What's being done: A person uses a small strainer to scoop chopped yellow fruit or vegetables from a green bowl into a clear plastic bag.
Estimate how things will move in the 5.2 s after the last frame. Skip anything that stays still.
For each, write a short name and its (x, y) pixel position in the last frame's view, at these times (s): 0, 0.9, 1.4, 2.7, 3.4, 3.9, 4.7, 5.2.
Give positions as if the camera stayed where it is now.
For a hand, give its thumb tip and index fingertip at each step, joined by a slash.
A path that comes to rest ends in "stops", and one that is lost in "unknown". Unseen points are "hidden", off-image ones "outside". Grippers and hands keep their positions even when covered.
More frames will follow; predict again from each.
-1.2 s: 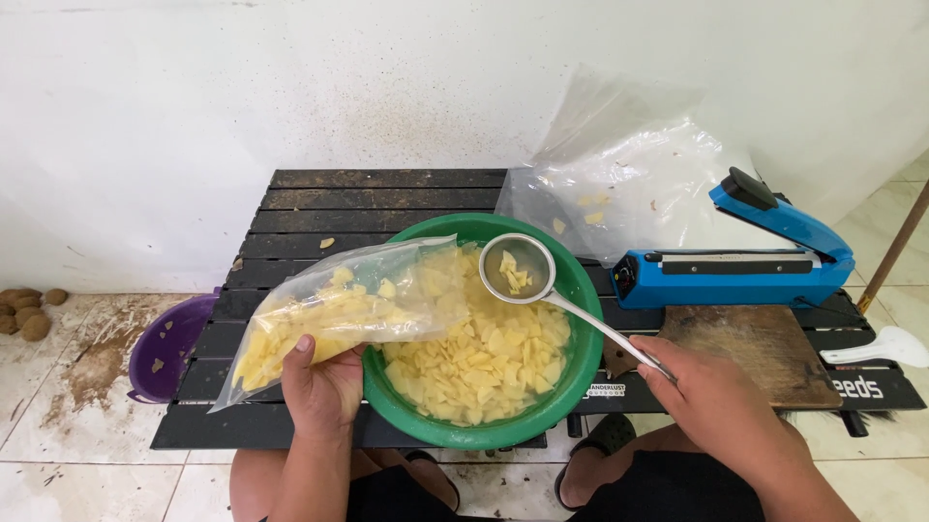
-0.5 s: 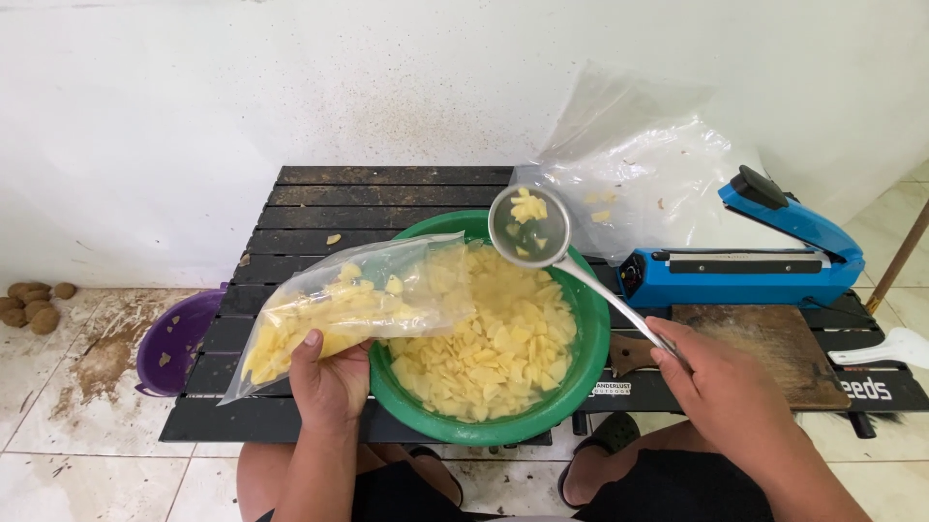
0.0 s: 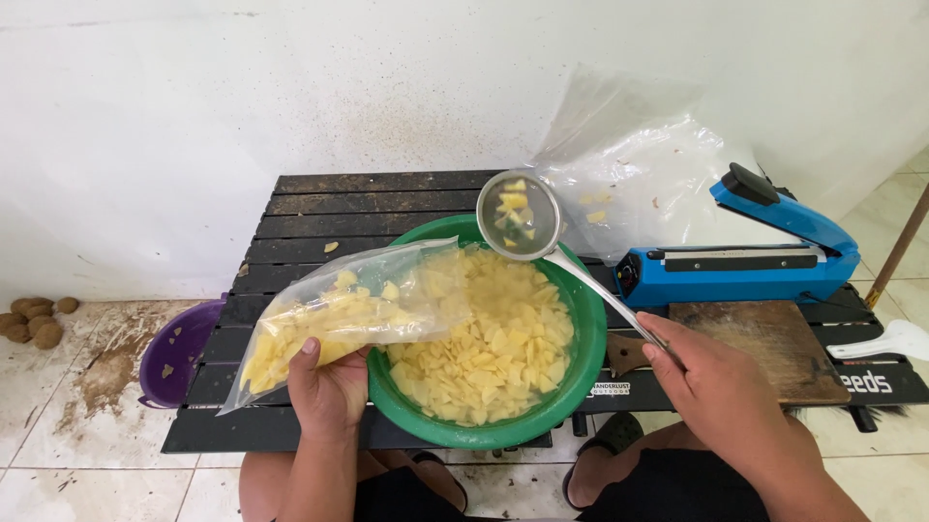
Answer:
small metal strainer: (546, 248) (550, 288) (534, 293) (543, 291) (461, 288) (419, 289) (470, 272) (562, 259)
left hand: (313, 339)/(309, 297) (314, 340)/(311, 298) (313, 339)/(312, 298) (313, 340)/(313, 298) (332, 340)/(332, 301) (338, 337)/(337, 301) (288, 340)/(300, 290) (328, 347)/(317, 302)
right hand: (649, 353)/(642, 316) (644, 367)/(632, 341) (635, 370)/(617, 342) (642, 374)/(633, 341) (613, 363)/(595, 325) (572, 351)/(540, 331) (638, 361)/(620, 334) (691, 360)/(675, 323)

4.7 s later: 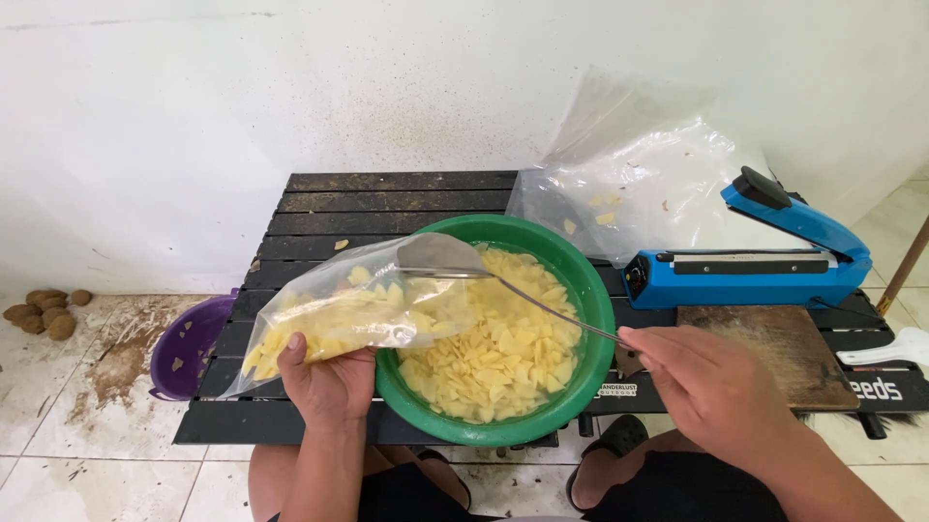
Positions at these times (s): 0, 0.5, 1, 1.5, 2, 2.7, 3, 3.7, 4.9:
small metal strainer: (479, 271) (570, 260) (532, 311) (545, 309) (546, 298) (544, 299) (545, 298) (543, 301) (549, 294)
left hand: (299, 334)/(311, 286) (337, 342)/(327, 298) (336, 336)/(320, 299) (342, 337)/(319, 298) stops
right hand: (645, 362)/(627, 335) (697, 362)/(682, 326) (631, 367)/(618, 343) (650, 380)/(638, 359) (637, 393)/(628, 353) (633, 386)/(621, 349) (632, 387)/(621, 350) (636, 390)/(624, 351) (640, 386)/(632, 351)

